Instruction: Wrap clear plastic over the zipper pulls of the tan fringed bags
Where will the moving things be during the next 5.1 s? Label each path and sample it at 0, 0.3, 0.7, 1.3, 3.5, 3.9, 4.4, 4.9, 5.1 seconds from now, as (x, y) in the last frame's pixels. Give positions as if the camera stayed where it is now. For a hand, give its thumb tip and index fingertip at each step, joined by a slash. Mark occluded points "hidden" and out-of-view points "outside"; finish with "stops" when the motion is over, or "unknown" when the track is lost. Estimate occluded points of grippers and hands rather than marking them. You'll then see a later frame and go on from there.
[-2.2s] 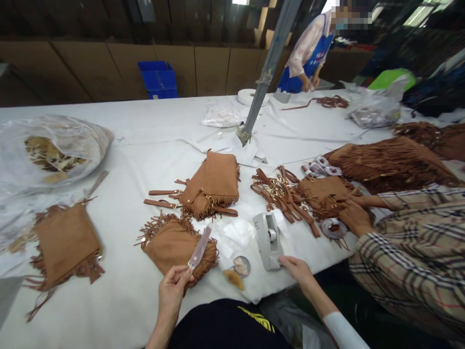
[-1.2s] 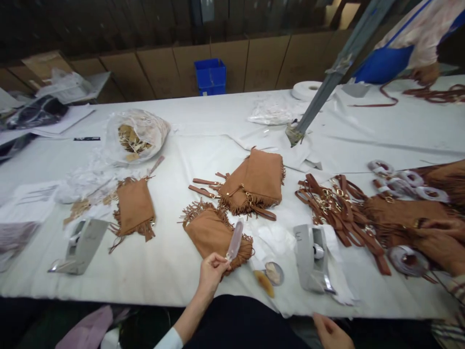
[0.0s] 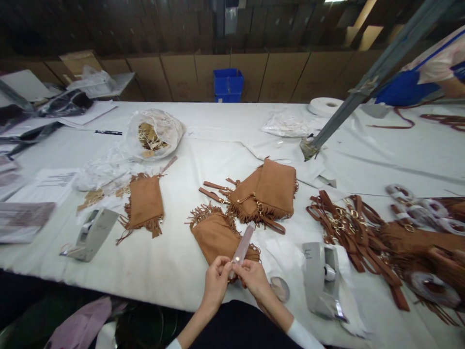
tan fringed bag: (220, 240) (221, 241) (220, 242) (222, 239) (217, 248) (216, 245) (224, 243) (211, 248) (204, 256)
right hand: (231, 262)/(236, 271) (231, 267)/(233, 271) (249, 253)/(247, 255) (232, 260)/(230, 249) (229, 257)/(230, 246) (231, 264)/(230, 259) (235, 267)/(230, 270) (228, 269)/(228, 254) (249, 258)/(246, 253)

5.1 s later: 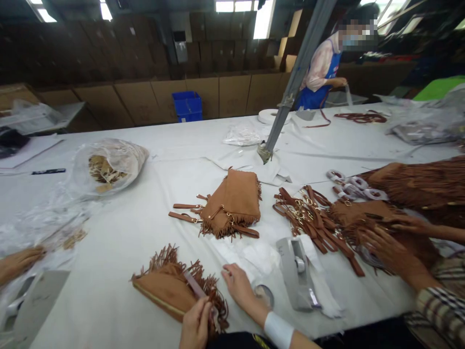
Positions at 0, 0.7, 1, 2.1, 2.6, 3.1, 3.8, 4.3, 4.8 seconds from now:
tan fringed bag: (174, 289) (176, 300) (175, 300) (172, 298) (171, 298) (171, 297) (171, 298) (172, 291) (184, 314)
clear plastic strip: hidden (254, 260) (235, 264) (215, 272) (218, 270) (222, 272) (216, 278) (210, 266) (214, 274)
left hand: (208, 304)/(213, 304) (211, 292)/(214, 300) (213, 293)/(215, 301) (212, 291)/(207, 285) (214, 289)/(215, 293) (214, 297)/(216, 286) (214, 295)/(210, 281) (210, 290)/(210, 279) (205, 297)/(204, 310)
right hand: (225, 273)/(222, 269) (255, 258)/(257, 266) (237, 260)/(238, 267) (216, 278)/(214, 282) (217, 280)/(216, 286) (221, 268)/(221, 278) (215, 274)/(216, 290) (208, 262)/(212, 271) (209, 267)/(211, 278)

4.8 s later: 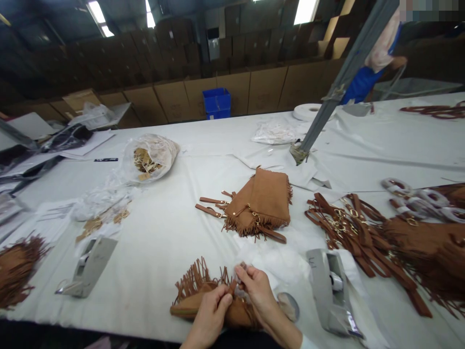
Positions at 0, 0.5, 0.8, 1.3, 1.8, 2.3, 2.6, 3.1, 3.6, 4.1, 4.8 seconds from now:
tan fringed bag: (211, 302) (213, 302) (214, 302) (217, 303) (219, 298) (218, 296) (218, 295) (219, 296) (220, 294) (220, 296) (225, 300)
clear plastic strip: (240, 272) (238, 276) (241, 278) (242, 272) (240, 269) (242, 267) (243, 263) (242, 263) (245, 262) (246, 264) (244, 272)
left hand: (230, 292)/(229, 304) (234, 298)/(229, 280) (235, 300)/(236, 286) (235, 287)/(231, 293) (236, 276)/(237, 287) (234, 271)/(230, 284) (238, 270)/(235, 276) (238, 270)/(235, 267) (237, 271)/(241, 276) (242, 273)/(240, 279) (245, 285)/(246, 287)
right hand: (236, 265)/(237, 275) (234, 287)/(230, 292) (239, 288)/(232, 293) (237, 279)/(235, 286) (240, 269)/(236, 271) (234, 270)/(239, 279) (236, 264)/(237, 274) (238, 264)/(242, 274) (239, 260)/(242, 270) (239, 262)/(241, 270) (383, 306)/(370, 312)

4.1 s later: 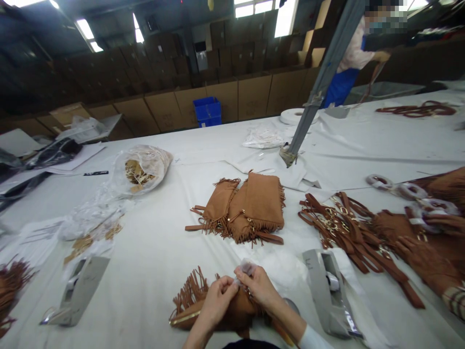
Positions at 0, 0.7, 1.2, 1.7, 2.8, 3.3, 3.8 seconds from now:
tan fringed bag: (217, 309) (219, 312) (223, 314) (222, 317) (213, 312) stops
clear plastic strip: (242, 271) (242, 281) (245, 289) (248, 290) (251, 286) (248, 285) (243, 279)
left hand: (238, 282)/(237, 288) (242, 294)/(243, 297) (243, 307)/(243, 303) (244, 306)/(245, 304) (242, 299)/(248, 305) (239, 297)/(246, 305) (238, 292)/(242, 291)
right hand: (235, 271)/(237, 278) (376, 301)/(365, 309) (353, 323)/(352, 338) outside (245, 292)/(251, 308) unknown

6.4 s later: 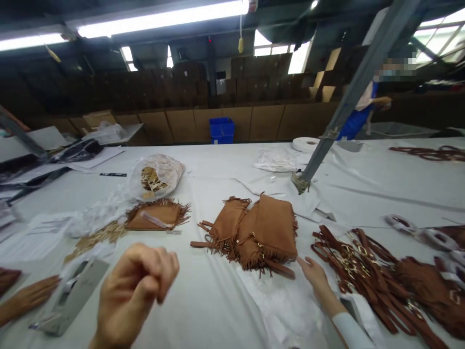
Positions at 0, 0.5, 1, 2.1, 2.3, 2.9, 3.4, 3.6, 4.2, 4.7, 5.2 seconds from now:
tan fringed bag: (275, 227) (269, 223) (218, 267) (213, 294) (208, 295) (205, 316) (221, 307) (223, 302) (229, 309) (230, 312) (228, 316)
right hand: (298, 256)/(300, 255) (269, 231)/(267, 230) (230, 253)/(223, 252) (227, 288)/(218, 291) (222, 290)/(212, 296) (224, 340)/(223, 320) outside outside outside outside (281, 343)/(265, 331)

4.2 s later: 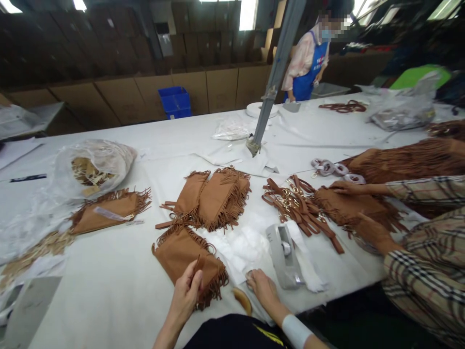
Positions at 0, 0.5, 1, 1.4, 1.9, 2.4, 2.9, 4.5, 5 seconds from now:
clear plastic strip: hidden hidden hidden (235, 263) (222, 255) (209, 260) (216, 251) hidden hidden
left hand: (202, 270)/(202, 262) (201, 274)/(201, 270) (194, 276)/(196, 273) (197, 270)/(202, 268) (197, 268)/(203, 268) (201, 269)/(207, 272) (199, 269)/(201, 277) unknown
right hand: (249, 281)/(251, 283) (257, 275)/(257, 282) (241, 269)/(229, 266) (238, 256)/(242, 260) (215, 257)/(217, 261) (210, 262)/(209, 269) (217, 253)/(216, 258) unknown

